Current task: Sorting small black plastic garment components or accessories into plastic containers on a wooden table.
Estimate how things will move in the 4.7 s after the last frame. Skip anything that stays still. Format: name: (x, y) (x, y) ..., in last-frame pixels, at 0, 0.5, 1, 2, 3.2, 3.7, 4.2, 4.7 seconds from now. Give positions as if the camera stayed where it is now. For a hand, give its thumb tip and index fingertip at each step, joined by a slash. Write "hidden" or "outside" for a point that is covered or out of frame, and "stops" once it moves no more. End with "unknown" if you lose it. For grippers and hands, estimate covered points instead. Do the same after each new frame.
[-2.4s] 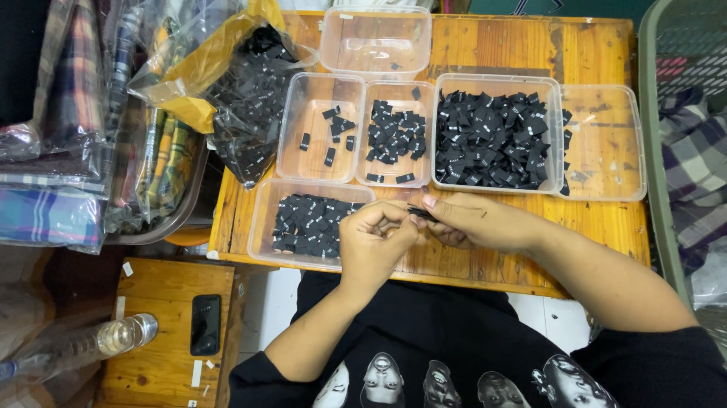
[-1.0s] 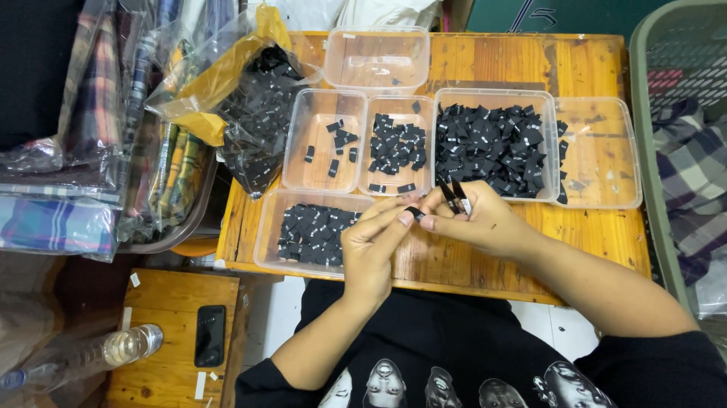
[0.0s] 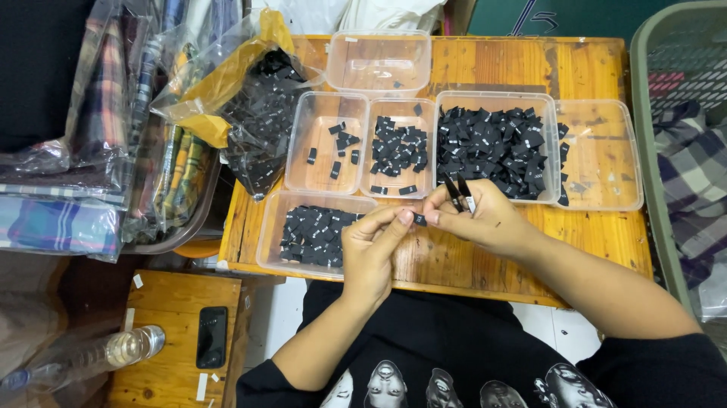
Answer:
black thread snips: (460, 195) (461, 186) (456, 190) (432, 218) stops
left hand: (411, 211)/(413, 205) (411, 212)/(410, 208) (426, 218)/(421, 207) (417, 218)/(412, 215) stops
right hand: (422, 213)/(423, 211) (429, 197)/(428, 200) (427, 201)/(424, 202) (429, 199)/(445, 241) stops

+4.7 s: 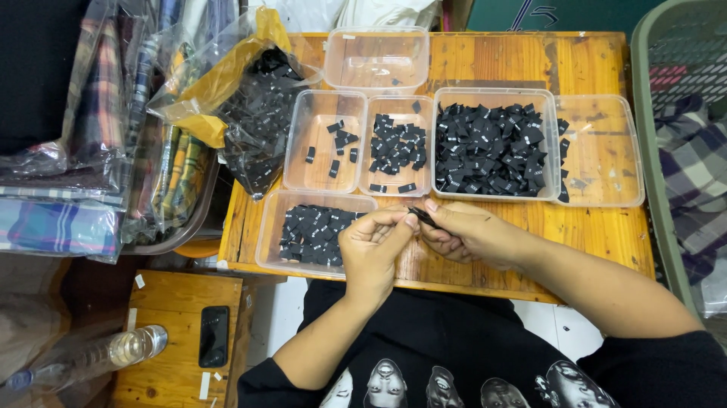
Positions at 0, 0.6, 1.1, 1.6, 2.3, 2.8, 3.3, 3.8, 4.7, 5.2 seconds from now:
black thread snips: (427, 219) (425, 218) (425, 218) (448, 205) (458, 189) (433, 219) (431, 219) (430, 218) (429, 219) (451, 197)
right hand: (422, 199)/(444, 237) (420, 201)/(445, 238) (420, 201)/(445, 237) (452, 175)/(445, 225) (433, 200)/(426, 211) (427, 195)/(438, 241) (425, 196)/(442, 241) (424, 197)/(443, 240) (424, 196)/(446, 237) (454, 179)/(438, 219)

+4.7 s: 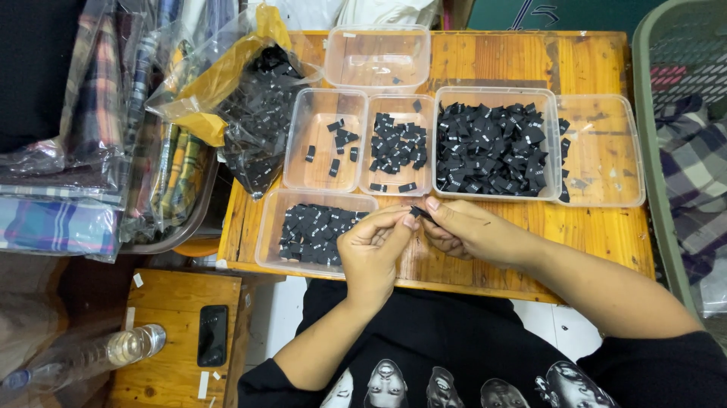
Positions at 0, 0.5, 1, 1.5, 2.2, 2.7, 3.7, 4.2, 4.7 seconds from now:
black thread snips: (431, 219) (453, 197) (468, 182) (420, 40) (583, 92) (609, 123) (653, 135) (555, 236) (533, 236)
small black fabric label: (415, 211) (415, 212) (429, 201) (411, 67) (393, 78) stops
clear plastic tub of black labels: (317, 232) (317, 232) (317, 232) (317, 232) (294, 235) (394, 249) (426, 230) stops
left hand: (412, 217)/(410, 212) (409, 217)/(414, 216) (427, 226)/(425, 223) (452, 264)/(455, 262) (392, 276)/(376, 238) (414, 312)/(448, 291) unknown
right hand: (425, 196)/(447, 237) (456, 179)/(440, 219) (425, 199)/(425, 191) (400, 60)/(406, 64) (545, 88)/(544, 95) (574, 110)/(572, 125) (636, 102)/(628, 119) (542, 214)/(560, 243) (528, 222)/(540, 234)

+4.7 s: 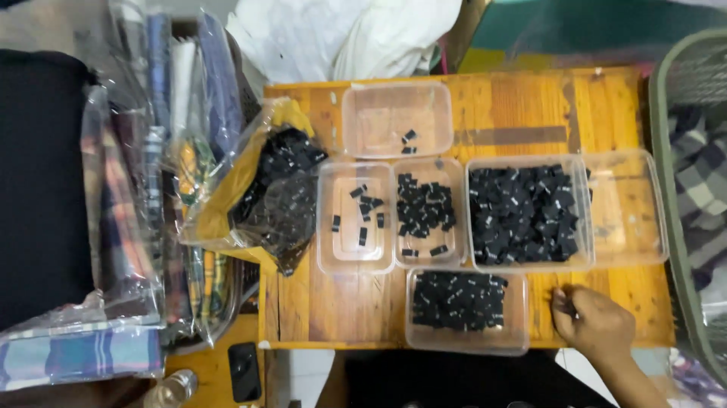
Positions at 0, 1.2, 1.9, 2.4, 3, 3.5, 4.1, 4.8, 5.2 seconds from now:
black thread snips: (567, 305) (625, 317) (513, 232) (515, 228) (507, 228) (501, 226) (595, 177) (620, 188) (567, 233)
small black fabric label: hidden hidden hidden hidden (469, 216) (466, 219) (546, 185) (566, 219) (571, 230)
left hand: (258, 402)/(255, 384) (382, 394)/(375, 405) (489, 243)/(476, 240) (492, 234)/(485, 219) (470, 229)/(476, 207) (471, 230)/(476, 206) (547, 216)/(545, 177) (559, 235)/(565, 218) (573, 241)/(571, 244)
right hand: (561, 291)/(573, 302) (595, 297)/(592, 303) (503, 240)/(501, 226) (510, 237)/(510, 228) (507, 235)/(512, 231) (500, 233)/(499, 229) (545, 189)/(547, 184) (595, 190)/(566, 203) (582, 210)/(548, 255)

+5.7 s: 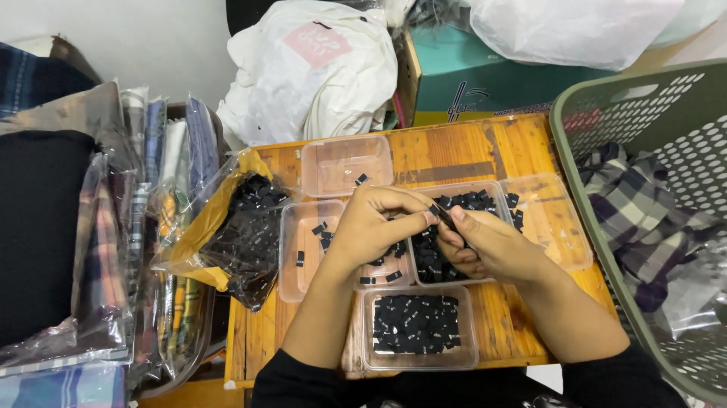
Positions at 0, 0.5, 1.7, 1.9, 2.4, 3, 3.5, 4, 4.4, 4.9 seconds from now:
black thread snips: (449, 221) (446, 219) (444, 217) (445, 217) (445, 216) (447, 215) (489, 198) (480, 234) (493, 208) (481, 208)
small black fabric label: (434, 210) (435, 211) (434, 210) (435, 210) (435, 208) (434, 208) (445, 209) (442, 195) (444, 208) (443, 204)
left hand: (430, 221)/(433, 222) (429, 223)/(436, 223) (428, 219)/(432, 222) (428, 220)/(433, 222) (430, 219)/(432, 222) (429, 218)/(432, 219) (444, 219)/(448, 219) (443, 203)/(453, 200) (445, 220)/(455, 215) (435, 208)/(440, 205)
right hand: (453, 204)/(454, 247) (454, 204)/(458, 245) (451, 203)/(458, 244) (452, 202)/(458, 243) (451, 199)/(457, 243) (457, 196)/(457, 242) (448, 212)/(450, 200) (445, 212)/(445, 217) (447, 213)/(447, 202) (500, 177)/(453, 208)

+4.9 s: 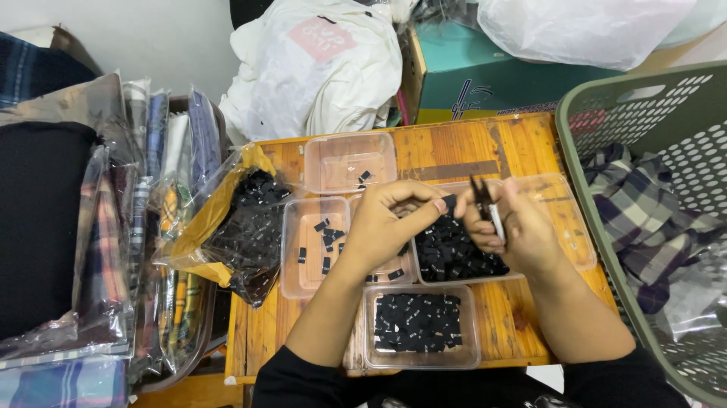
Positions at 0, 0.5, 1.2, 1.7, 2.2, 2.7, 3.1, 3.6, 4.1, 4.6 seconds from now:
black thread snips: (487, 206) (461, 213) (456, 208) stops
right hand: (507, 175)/(458, 206) (466, 194)/(458, 234) stops

